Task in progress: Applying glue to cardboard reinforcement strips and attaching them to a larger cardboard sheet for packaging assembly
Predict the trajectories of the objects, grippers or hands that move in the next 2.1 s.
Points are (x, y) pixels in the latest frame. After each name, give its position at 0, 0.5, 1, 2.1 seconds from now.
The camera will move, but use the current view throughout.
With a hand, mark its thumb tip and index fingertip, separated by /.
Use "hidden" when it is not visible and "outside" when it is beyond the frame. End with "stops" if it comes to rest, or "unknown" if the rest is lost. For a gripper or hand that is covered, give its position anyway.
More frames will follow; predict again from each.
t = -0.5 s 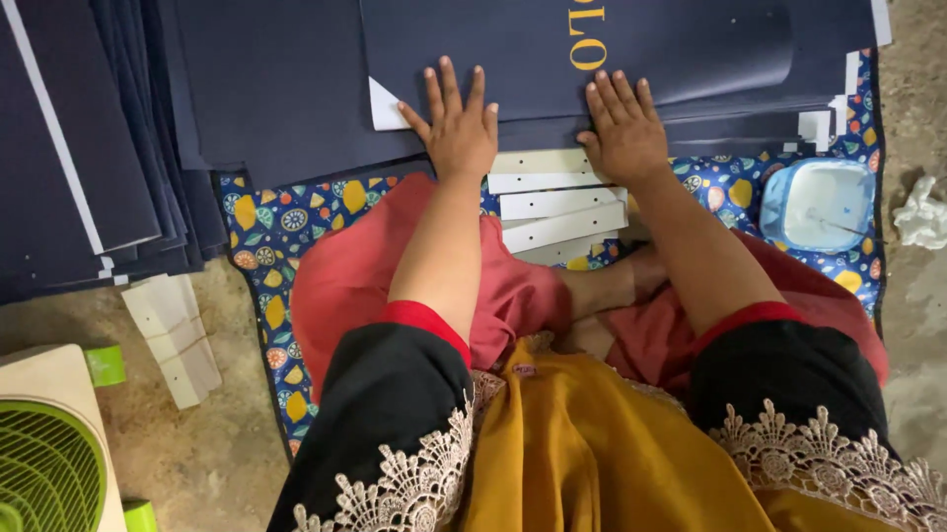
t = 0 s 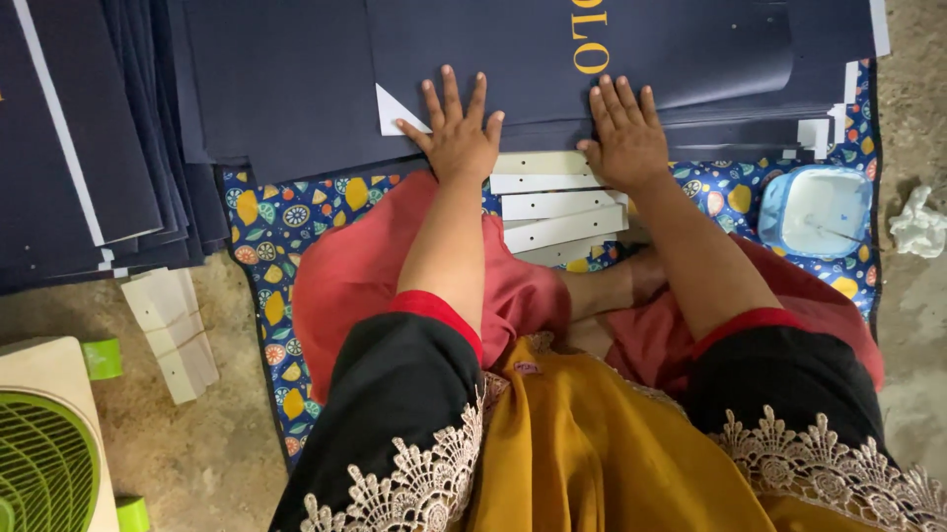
right hand: (578, 138)/(594, 87) (547, 148)/(568, 92) (518, 154)/(541, 97) (575, 120)/(593, 79)

